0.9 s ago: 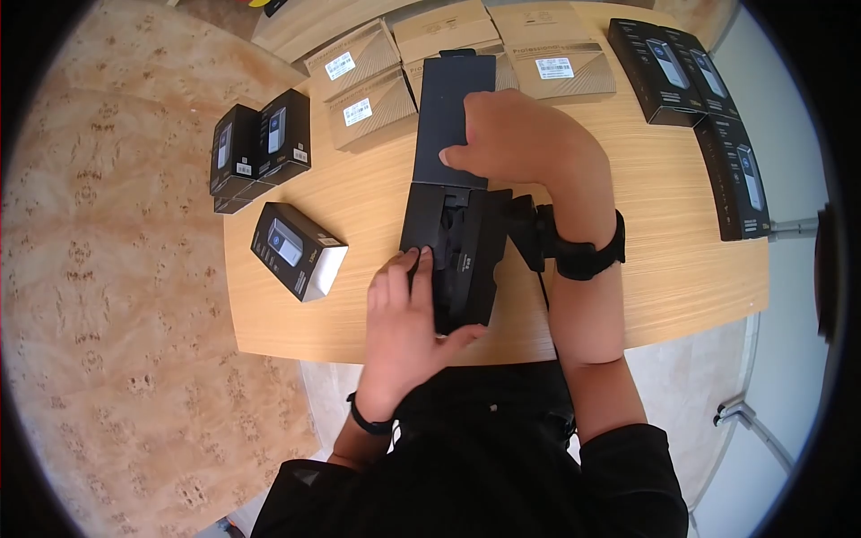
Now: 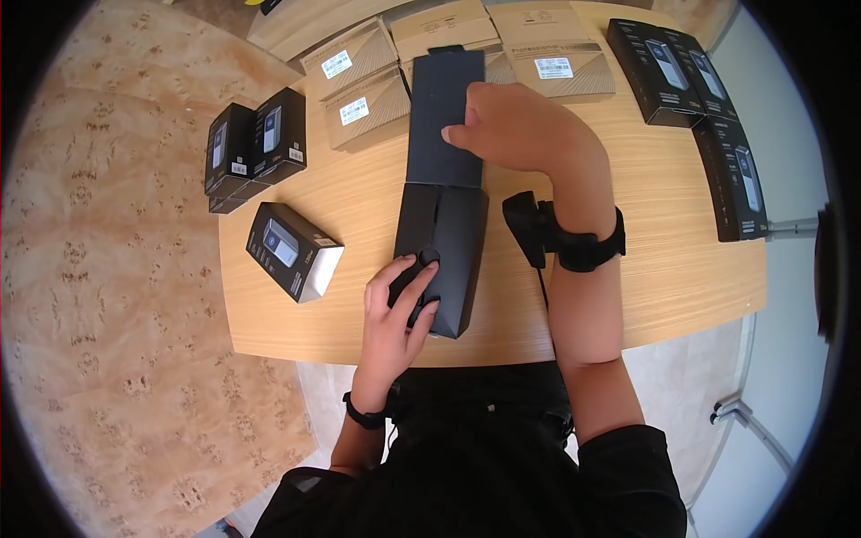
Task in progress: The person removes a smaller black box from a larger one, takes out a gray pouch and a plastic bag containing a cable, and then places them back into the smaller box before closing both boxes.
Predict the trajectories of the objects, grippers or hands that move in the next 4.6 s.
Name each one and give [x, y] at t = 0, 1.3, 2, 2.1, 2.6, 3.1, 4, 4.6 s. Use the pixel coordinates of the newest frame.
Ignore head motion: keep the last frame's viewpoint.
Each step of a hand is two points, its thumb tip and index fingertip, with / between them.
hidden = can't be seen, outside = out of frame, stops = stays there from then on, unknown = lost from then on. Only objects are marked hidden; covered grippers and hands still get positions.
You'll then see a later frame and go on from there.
black inner box with smiley logo: [443, 256] [429, 271] [427, 261] [423, 261] [418, 260] [407, 274] [417, 298] [417, 303]
black outer box with power bank picture: [292, 250] [292, 250] [292, 250] [292, 250] [292, 250] [288, 248] [355, 275] [351, 266]
left hand: [428, 301]/[431, 269] [412, 343]/[411, 312] [441, 336]/[437, 311] [444, 333]/[439, 310] [495, 335]/[491, 323] [251, 242]/[229, 234] [297, 277]/[308, 293] [286, 261]/[288, 249]
right hand: [451, 129]/[484, 122] [388, 247]/[400, 228] [390, 212]/[403, 185] [393, 216]/[404, 185] [432, 275]/[412, 224] [433, 301]/[404, 243] [443, 332]/[415, 270] [443, 338]/[413, 276]

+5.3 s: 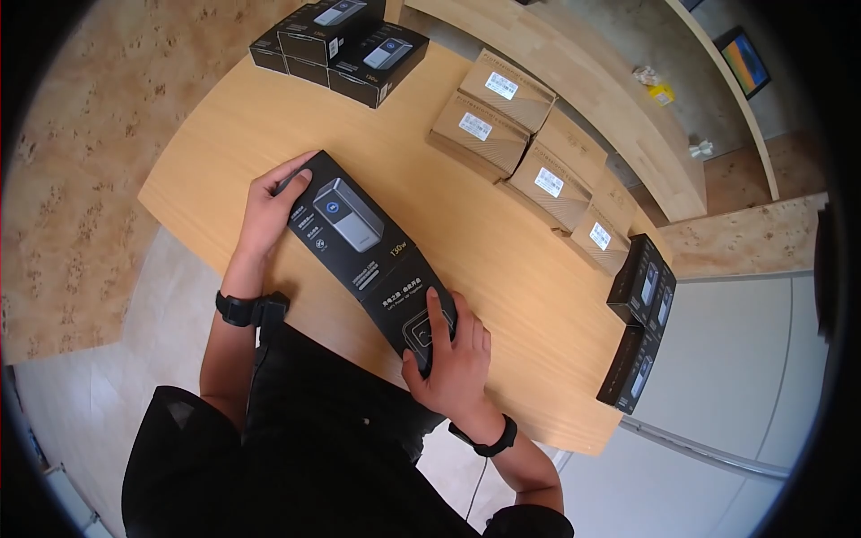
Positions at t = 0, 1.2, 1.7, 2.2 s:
black outer box with power bank picture: [347, 222] [392, 280] [408, 284] [412, 298]
left hand: [310, 172]/[320, 156] [373, 226]/[383, 207] [381, 231]/[386, 212] [391, 241]/[398, 219]
right hand: [412, 353]/[434, 293] [425, 332]/[425, 318] [436, 338]/[478, 316] [425, 355]/[503, 321]

